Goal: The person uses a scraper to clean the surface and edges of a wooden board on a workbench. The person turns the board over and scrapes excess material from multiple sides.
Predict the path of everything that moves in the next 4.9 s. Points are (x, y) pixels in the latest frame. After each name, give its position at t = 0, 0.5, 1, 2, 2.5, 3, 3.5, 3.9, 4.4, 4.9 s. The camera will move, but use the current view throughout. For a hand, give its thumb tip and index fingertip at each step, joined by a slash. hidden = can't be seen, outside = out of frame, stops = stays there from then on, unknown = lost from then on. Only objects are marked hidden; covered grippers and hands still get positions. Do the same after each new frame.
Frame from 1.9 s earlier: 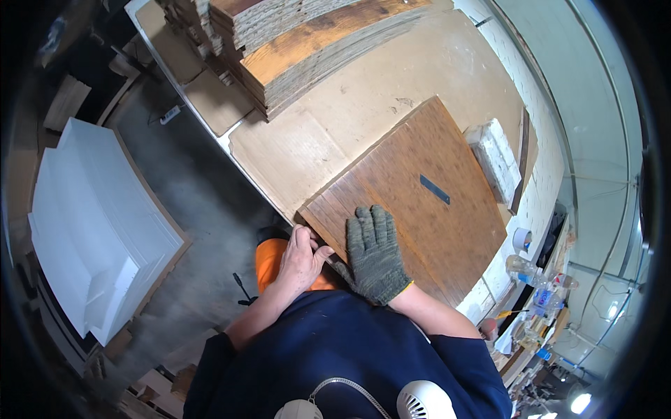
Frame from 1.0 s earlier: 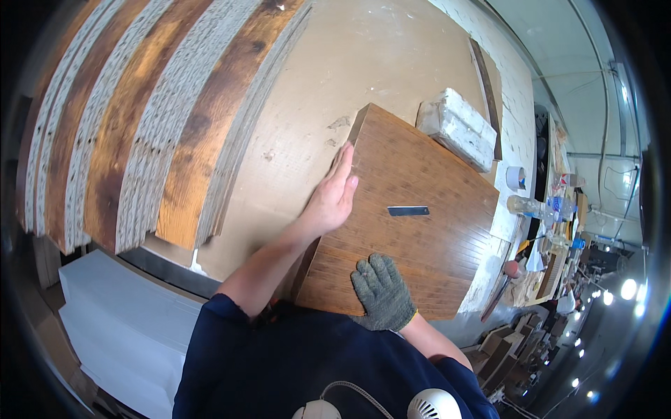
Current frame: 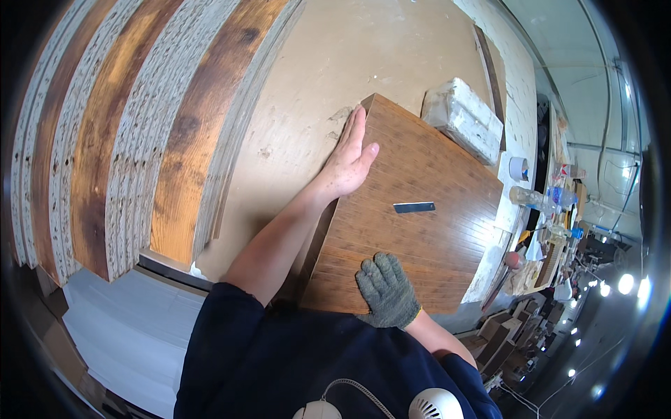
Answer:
left hand: (374, 149)/(355, 111) (332, 260)/(321, 220) (324, 285)/(313, 250) (317, 294)/(306, 269) (319, 290)/(306, 264) (319, 286)/(309, 258) (320, 278)/(313, 250) (320, 278)/(313, 250) (328, 248)/(315, 210) (337, 219)/(333, 188)
right hand: (359, 313)/(358, 275) (359, 310)/(361, 270) (359, 306)/(361, 269) (357, 306)/(361, 267) (355, 306)/(369, 268) (417, 299)/(450, 271) (472, 270)/(469, 267) (472, 269)/(470, 269) (478, 262)/(476, 257) (475, 257)/(475, 253)

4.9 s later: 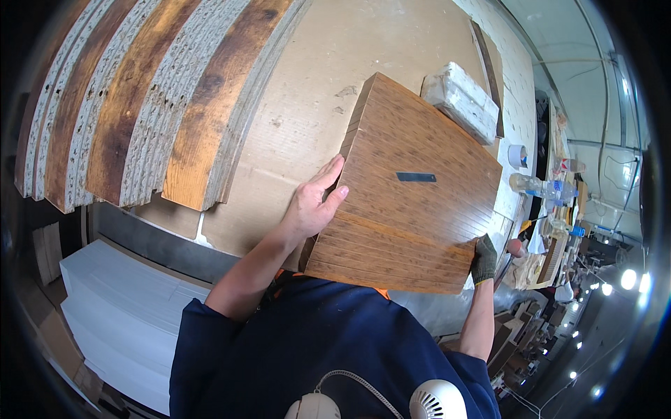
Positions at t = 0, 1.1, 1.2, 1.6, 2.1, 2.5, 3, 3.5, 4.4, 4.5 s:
left hand: (342, 189)/(339, 160) (341, 192)/(334, 165) (340, 191)/(333, 162) (346, 186)/(337, 153) (350, 177)/(338, 141) (353, 169)/(345, 136) (357, 162)/(344, 125) (362, 155)/(349, 120) (362, 153)/(348, 116) (362, 152)/(348, 114)
right hand: (477, 241)/(478, 238) (476, 243)/(481, 228) (476, 242)/(482, 226) (477, 240)/(485, 221) (479, 236)/(486, 214) (483, 230)/(485, 208) (487, 222)/(490, 198) (490, 217)/(488, 192) stops

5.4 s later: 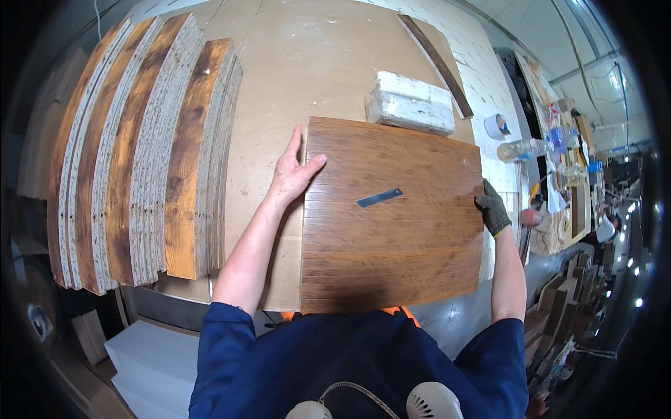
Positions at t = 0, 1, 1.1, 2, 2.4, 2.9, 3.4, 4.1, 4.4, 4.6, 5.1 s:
dark metal scraper blade: (380, 197) (374, 192) (373, 190) (380, 180) (365, 176) (317, 109) (312, 113) (303, 133) (312, 113) (315, 124) (303, 120)
left hand: (324, 157)/(295, 127) (294, 258)/(281, 237) (300, 253)/(288, 233) (370, 183)/(365, 172) (361, 176)/(351, 174) (315, 331)/(314, 330) (333, 316)/(338, 312) (336, 315)/(333, 307) (344, 319)/(338, 307) (346, 320)/(342, 310) (349, 324)/(347, 315)
right hand: (479, 200)/(478, 179) (386, 190)/(384, 179) (386, 189)/(384, 180) (385, 188)/(382, 178) (377, 187)/(367, 175) (335, 112)/(329, 104) (333, 118)/(325, 109) (332, 149)/(313, 139) (344, 122)/(332, 111) (339, 147)/(323, 138) (344, 146)/(322, 139)

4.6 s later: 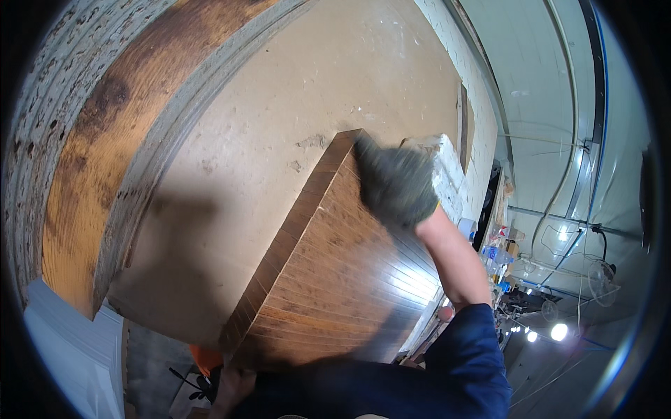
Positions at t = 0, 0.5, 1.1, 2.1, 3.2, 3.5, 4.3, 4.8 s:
brown wooden board (stack of strips): (344, 262) (348, 264) (351, 247) (344, 258) (340, 247) (338, 247) (345, 245) (348, 246)
dark metal scraper blade: (363, 140) (353, 124) hidden (294, 257) (290, 257) (289, 253) hidden hidden
left hand: (254, 360)/(249, 344) (257, 365)/(252, 350) (261, 365)/(249, 341) (264, 351)/(256, 340) (262, 338)/(223, 321) (263, 337)/(234, 326) (293, 359)/(253, 338) (295, 361)/(252, 337)
right hand: (359, 180)/(348, 157) (363, 182)/(348, 157) (330, 261)/(321, 252) (284, 335)/(265, 316) (306, 285)/(302, 265) (312, 283)/(308, 265) (282, 352)/(255, 339) (286, 352)/(260, 339)

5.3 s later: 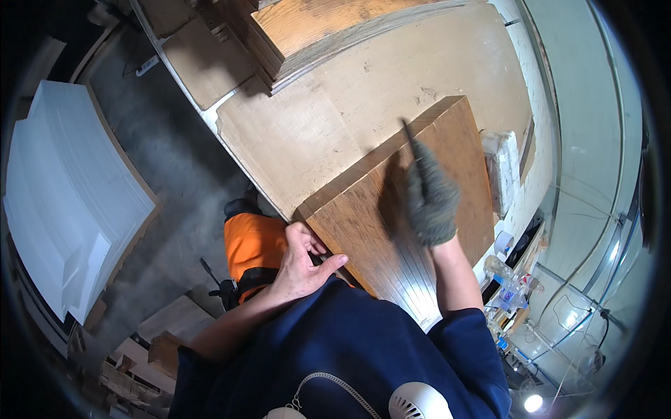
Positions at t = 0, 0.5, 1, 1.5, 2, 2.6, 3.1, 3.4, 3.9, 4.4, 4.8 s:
brown wooden board (stack of strips): (409, 201) (412, 201) (415, 200) (415, 201) (412, 206) (405, 210) (408, 211) (409, 211) (414, 217) (410, 211) (414, 208)
dark metal scraper blade: (409, 134) (425, 133) (421, 132) (422, 131) (463, 209) (426, 318) (428, 318) (429, 317) (441, 327) (476, 213) (468, 98)
left hand: (342, 258)/(311, 230) (346, 249)/(291, 203) (345, 247)/(291, 200) (337, 244)/(303, 196) (341, 241)/(304, 192) (337, 238)/(300, 188) (334, 235)/(301, 188) (333, 233)/(300, 188) (329, 238)/(294, 196) (314, 244)/(313, 237) (317, 247)/(311, 224)
right hand: (405, 185)/(405, 161) (424, 159)/(427, 144) (424, 157)/(425, 141) (425, 156)/(428, 141) (456, 233)/(459, 225) (422, 325)/(418, 321) (422, 323)/(419, 320) (423, 323)/(419, 321) (435, 328)/(432, 326) (475, 235)/(477, 224) (481, 123)/(481, 105)

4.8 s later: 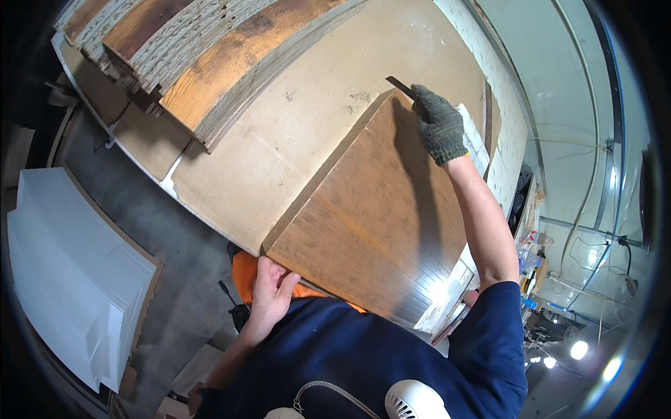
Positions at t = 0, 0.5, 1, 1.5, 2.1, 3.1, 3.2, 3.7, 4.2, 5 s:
brown wooden board (stack of strips): (377, 212) (379, 210) (377, 209) (377, 211) (379, 207) (372, 210) (373, 206) (365, 204) stops
dark metal scraper blade: (402, 88) (392, 83) (366, 103) (396, 91) hidden (366, 111) hidden hidden hidden hidden
left hand: (296, 273)/(284, 253) (299, 280)/(283, 254) (298, 279)/(284, 267) (302, 286)/(289, 266) (304, 285)/(291, 271) (306, 281)/(292, 276) (306, 281)/(291, 276) (309, 280)/(296, 271) (302, 274)/(302, 266) (297, 271)/(299, 271)
right hand: (422, 108)/(417, 90) (412, 105)/(407, 94) (373, 157)/(368, 145) (421, 103)/(415, 94) (394, 154)/(377, 138) (367, 181)/(351, 167) (352, 213)/(330, 195) (355, 274)/(340, 254) (352, 237)/(327, 250) (312, 282)/(302, 249)

